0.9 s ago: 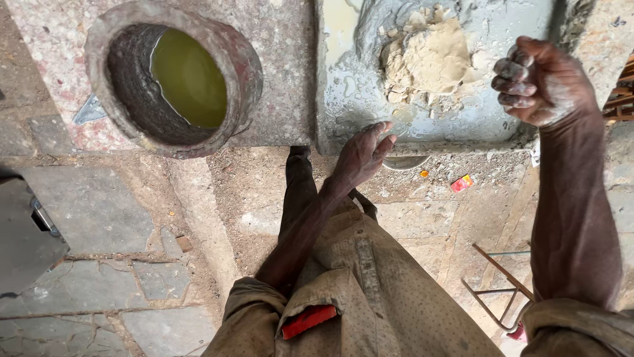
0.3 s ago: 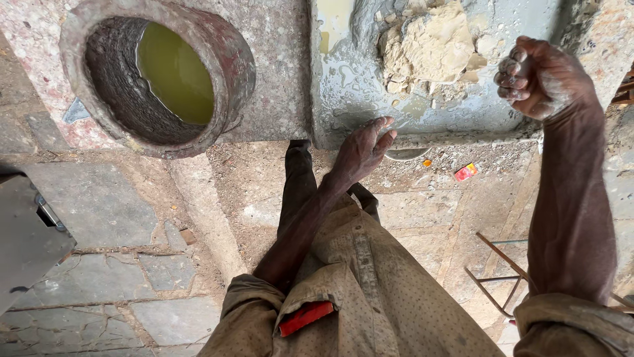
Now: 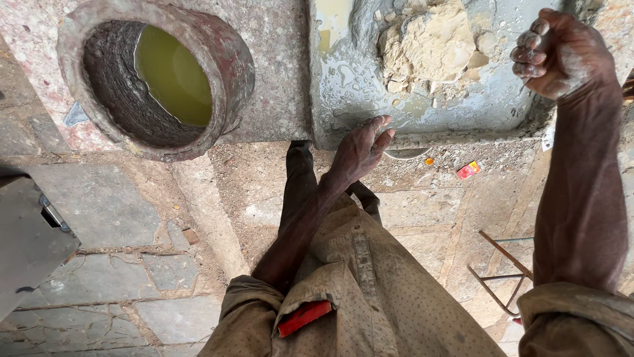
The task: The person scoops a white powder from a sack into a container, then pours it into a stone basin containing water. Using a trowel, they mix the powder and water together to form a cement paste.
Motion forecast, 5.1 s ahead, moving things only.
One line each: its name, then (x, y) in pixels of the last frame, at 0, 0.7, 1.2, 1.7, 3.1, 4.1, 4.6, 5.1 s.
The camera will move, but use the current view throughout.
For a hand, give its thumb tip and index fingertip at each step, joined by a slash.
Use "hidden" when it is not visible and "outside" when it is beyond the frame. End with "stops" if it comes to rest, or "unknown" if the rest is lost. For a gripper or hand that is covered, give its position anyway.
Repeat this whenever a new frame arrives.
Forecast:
left hand: (392, 131)/(386, 118) (394, 131)/(389, 118) (394, 131)/(390, 116) (401, 123)/(402, 105) (427, 159)/(421, 155) (431, 120)/(436, 127) (550, 186)/(558, 192) (413, 91)/(412, 54)
right hand: (541, 20)/(553, 44) (555, 9)/(559, 33) (504, 21)/(489, 35) (488, 87)/(450, 66) (447, 174)/(443, 168) (442, 137)/(438, 129) (554, 192)/(555, 190) (552, 16)/(547, 37)

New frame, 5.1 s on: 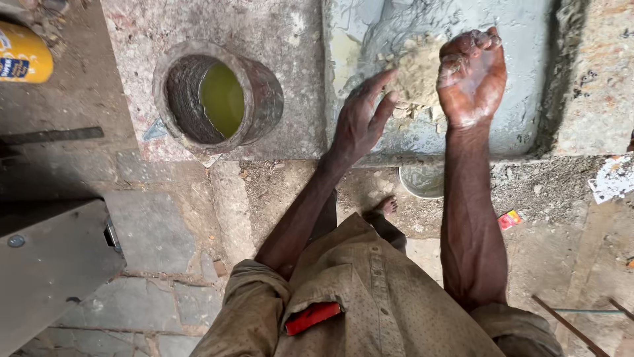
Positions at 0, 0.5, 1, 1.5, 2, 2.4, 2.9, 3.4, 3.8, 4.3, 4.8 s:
left hand: (394, 96)/(396, 72) (358, 138)/(363, 116) (359, 135)/(363, 115) (360, 137)/(364, 117) (362, 138)/(365, 118) (361, 137)/(365, 119) (360, 137)/(364, 119) (359, 135)/(363, 118) (357, 134)/(365, 117) (357, 128)/(365, 118) (368, 127)/(362, 116)
right hand: (503, 39)/(497, 52) (505, 19)/(503, 39) (522, 9)/(509, 22) (512, 3)/(507, 23) (497, 10)/(502, 31) (448, 34)/(452, 60) (459, 50)/(457, 69) (472, 26)/(464, 48) (501, 59)/(489, 59) (480, 213)/(472, 209) (449, 171)/(445, 169)

